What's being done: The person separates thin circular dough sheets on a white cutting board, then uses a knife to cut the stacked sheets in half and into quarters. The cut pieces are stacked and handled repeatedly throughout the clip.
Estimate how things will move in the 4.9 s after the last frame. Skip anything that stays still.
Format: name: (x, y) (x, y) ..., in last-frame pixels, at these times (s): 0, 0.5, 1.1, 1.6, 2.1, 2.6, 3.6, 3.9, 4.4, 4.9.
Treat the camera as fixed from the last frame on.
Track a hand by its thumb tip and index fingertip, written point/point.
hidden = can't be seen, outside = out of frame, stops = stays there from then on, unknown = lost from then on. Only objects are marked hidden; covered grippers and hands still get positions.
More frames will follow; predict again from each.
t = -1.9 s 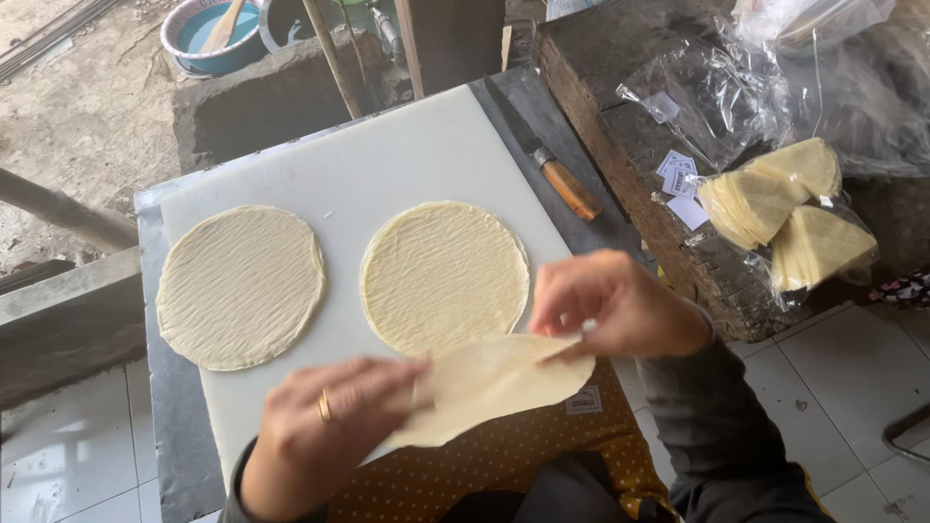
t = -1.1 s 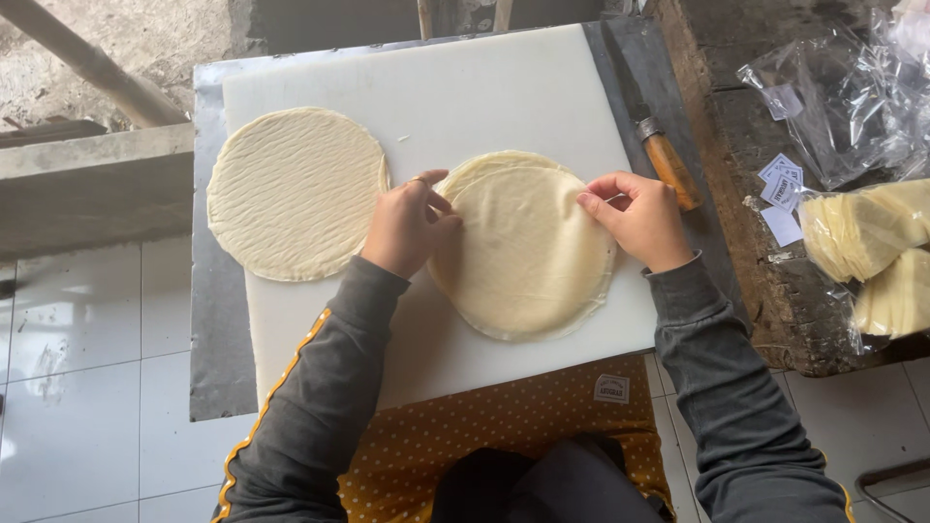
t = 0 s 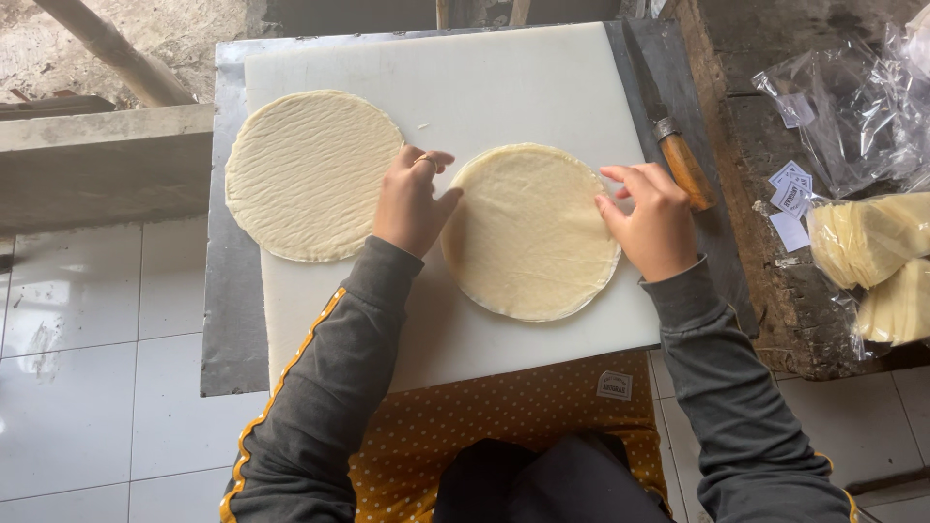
stack of round dough sheets: (317, 176) (317, 176) (314, 176) (328, 183) (345, 192) (366, 202) (410, 89) (443, 76) (488, 85) (420, 64)
thin round dough sheet: (317, 176) (317, 176) (317, 176) (328, 184) (328, 194) (339, 208) (317, 140) (320, 140) (335, 140) (62, 165)
left hand: (454, 192)/(448, 159) (390, 183)/(389, 183) (350, 178)/(366, 155) (339, 162)/(346, 146) (316, 159)/(327, 135) (328, 168)/(328, 141) (278, 152)/(280, 111) (264, 155)/(262, 117) (267, 149)/(266, 123) (66, 171)/(21, 138)
right hand: (601, 199)/(606, 172) (485, 175)/(483, 170) (393, 170)/(393, 143) (404, 176)/(379, 141) (396, 170)/(382, 138) (407, 173)/(388, 143) (462, 99)/(472, 63) (492, 92)/(507, 59) (535, 78)/(558, 46) (471, 98)/(487, 39)

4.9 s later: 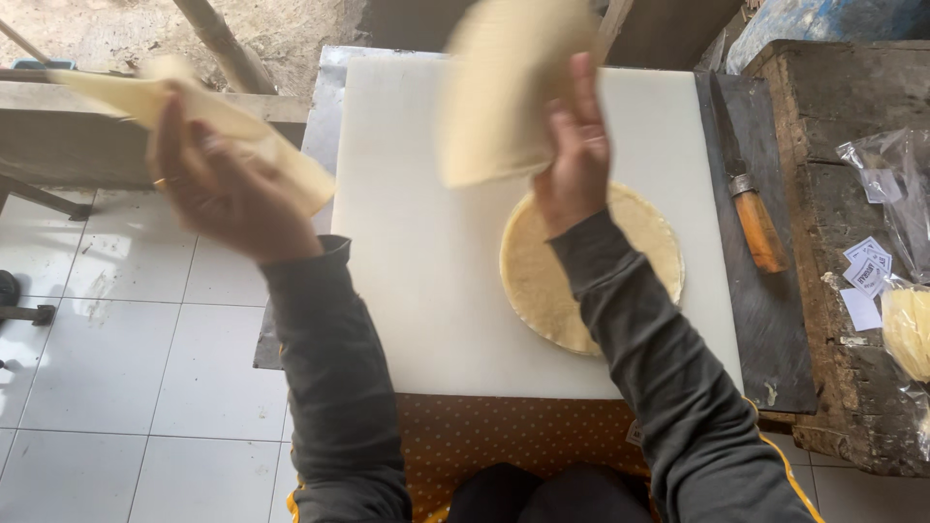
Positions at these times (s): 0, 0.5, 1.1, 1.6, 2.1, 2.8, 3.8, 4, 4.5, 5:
stack of round dough sheets: (516, 84) (408, 182) (408, 182) (408, 182) (408, 182) (408, 182) (404, 183) (404, 184) stops
thin round dough sheet: (211, 128) (516, 230) (609, 291) (591, 254) (589, 255) stops
left hand: (209, 133)/(183, 100) (488, 228)/(512, 203) (560, 213)/(576, 193) (531, 210)/(531, 171) (521, 243)/(535, 179) (477, 205)/(468, 205) (472, 180)/(461, 185) (468, 183)/(462, 184) (464, 181)/(459, 170) (438, 181)/(453, 171)
right hand: (558, 122)/(582, 70) (601, 189)/(506, 153) (680, 250)/(677, 240) (661, 238)/(670, 230) (651, 244)/(677, 218) (567, 224)/(572, 199) (486, 170)/(476, 174) (486, 172)/(478, 176) (483, 180)/(485, 168) (473, 181)/(468, 168)

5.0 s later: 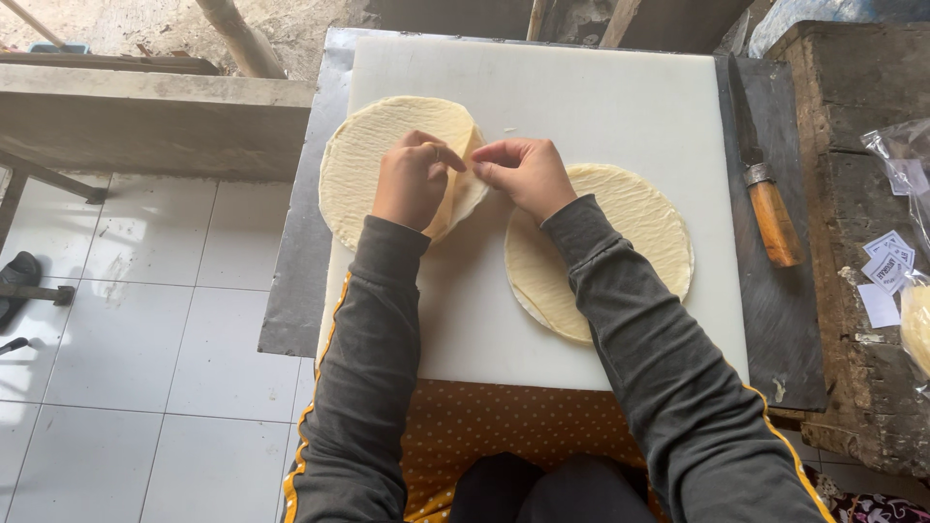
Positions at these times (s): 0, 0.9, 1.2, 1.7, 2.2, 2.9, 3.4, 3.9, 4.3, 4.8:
stack of round dough sheets: (404, 177) (440, 189) (460, 156) (518, 92) (572, 77) (761, 92) (472, 90) (404, 160) stops
thin round dough sheet: (404, 177) (422, 189) (419, 162) (415, 128) (417, 130) (461, 161) (217, 203) (542, 308) (606, 300) (607, 257)
left hand: (442, 168)/(457, 159) (435, 175)/(437, 163) (407, 158)/(415, 132) (379, 138)/(366, 115) (367, 135)/(356, 116) (404, 140)/(396, 109) (248, 223)/(223, 177) (522, 319)/(549, 286) (556, 245)/(581, 227) (525, 213)/(526, 167)
right hand: (478, 169)/(473, 155) (478, 176)/(477, 158) (496, 152)/(494, 127) (563, 108)/(569, 86) (625, 87)/(635, 64) (787, 42)/outside (513, 74)/(515, 27) (639, 329)/(570, 244) (667, 258)/(665, 251) (680, 228)/(700, 187)

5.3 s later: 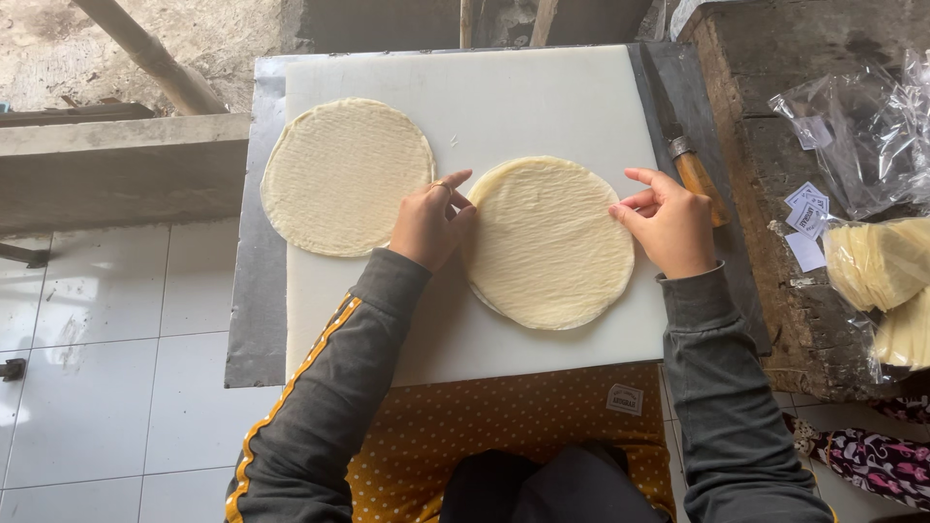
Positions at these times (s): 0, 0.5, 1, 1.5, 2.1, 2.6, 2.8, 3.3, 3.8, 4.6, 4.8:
stack of round dough sheets: (347, 177) (347, 177) (347, 177) (347, 177) (343, 180) (347, 185) (356, 185) (377, 208) (398, 204) (407, 183) (420, 156)
thin round dough sheet: (347, 177) (347, 177) (347, 177) (347, 177) (343, 180) (347, 185) (353, 185) (364, 211) (381, 210) (369, 191) (373, 174)
left hand: (470, 210)/(468, 170) (425, 202)/(418, 195) (423, 190)/(418, 197) (435, 188)/(418, 184) (395, 171)/(392, 176) (401, 180)/(388, 178) (376, 178)/(379, 166) (383, 182)/(371, 150) (396, 177)/(356, 168) (354, 152)/(334, 155) (338, 146)/(315, 140)
right hand: (613, 208)/(628, 171) (512, 176)/(514, 145) (432, 173)/(427, 168) (431, 161)/(425, 136) (417, 159)/(427, 144) (414, 177)/(406, 160) (412, 176)/(412, 165) (418, 190)/(402, 161) (419, 173)/(411, 148) (428, 154)/(421, 124) (452, 129)/(450, 98)

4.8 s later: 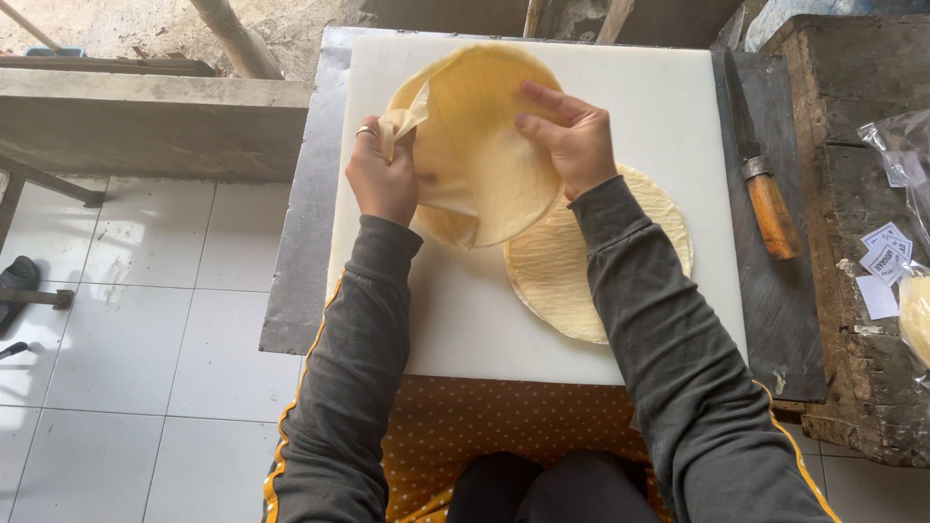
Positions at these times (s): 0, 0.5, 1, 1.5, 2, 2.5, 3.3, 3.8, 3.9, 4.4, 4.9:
stack of round dough sheets: (478, 144) (530, 112) (622, 76) (529, 63) (405, 145) stops
thin round dough sheet: (429, 157) (440, 150) (441, 131) (192, 249) (420, 331) (617, 362) (602, 250) stops
left hand: (402, 123)/(379, 114) (397, 126)/(395, 123) (383, 119)/(381, 122) (167, 251)/(120, 256) (404, 312)/(391, 268) (530, 372)/(510, 355) (532, 196)/(526, 161) (516, 188)/(505, 167) (494, 182)/(478, 168) (486, 171)/(474, 169) (469, 160)/(462, 161)
right hand: (519, 120)/(522, 87) (583, 91)/(594, 53) (683, 58)/(721, 20) (582, 81)/(618, 2) (547, 215)/(450, 195) (692, 379)/(693, 366) (676, 214)/(691, 180) (667, 216)/(684, 183) (661, 210)/(676, 177) (492, 129)/(492, 129) (498, 136)/(501, 118)

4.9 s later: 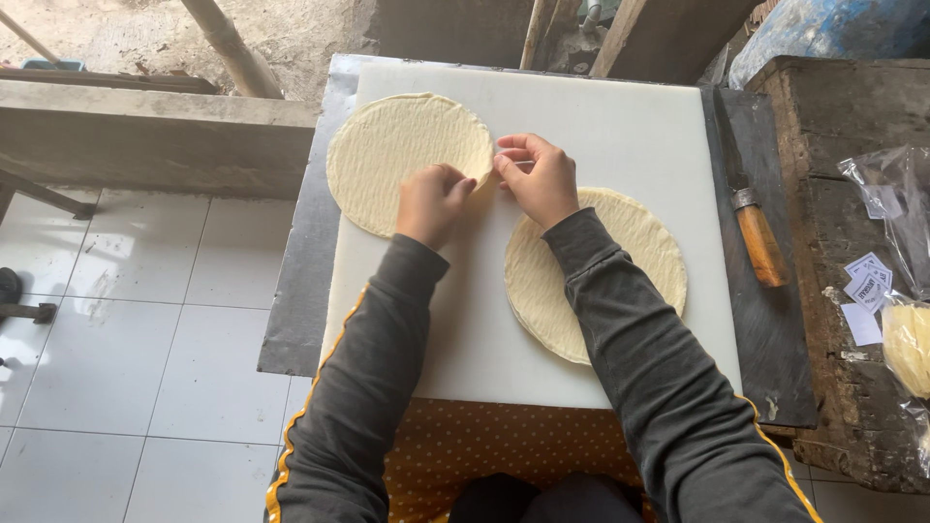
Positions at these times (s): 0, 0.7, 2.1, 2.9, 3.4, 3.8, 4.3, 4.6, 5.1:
stack of round dough sheets: (408, 164) (410, 166) (465, 183) (488, 144) (604, 101) (490, 112) (448, 161) stops
thin round dough sheet: (408, 164) (410, 166) (424, 189) (407, 170) (360, 165) (215, 175) (508, 271) (605, 303) (597, 279)
left hand: (470, 180)/(463, 182) (451, 179)/(460, 172) (414, 169)/(437, 155) (388, 161)/(383, 132) (326, 145)/(303, 125) (243, 201)/(133, 151) (507, 293)/(465, 173) (541, 310)/(511, 202) (544, 224)/(528, 175)
right hand: (499, 158)/(501, 142) (477, 186)/(480, 168) (497, 179)/(488, 156) (528, 152)/(529, 122) (621, 101)/(651, 76) (512, 135)/(519, 87) (551, 310)/(519, 252) (667, 329)/(665, 297) (667, 251)/(678, 227)

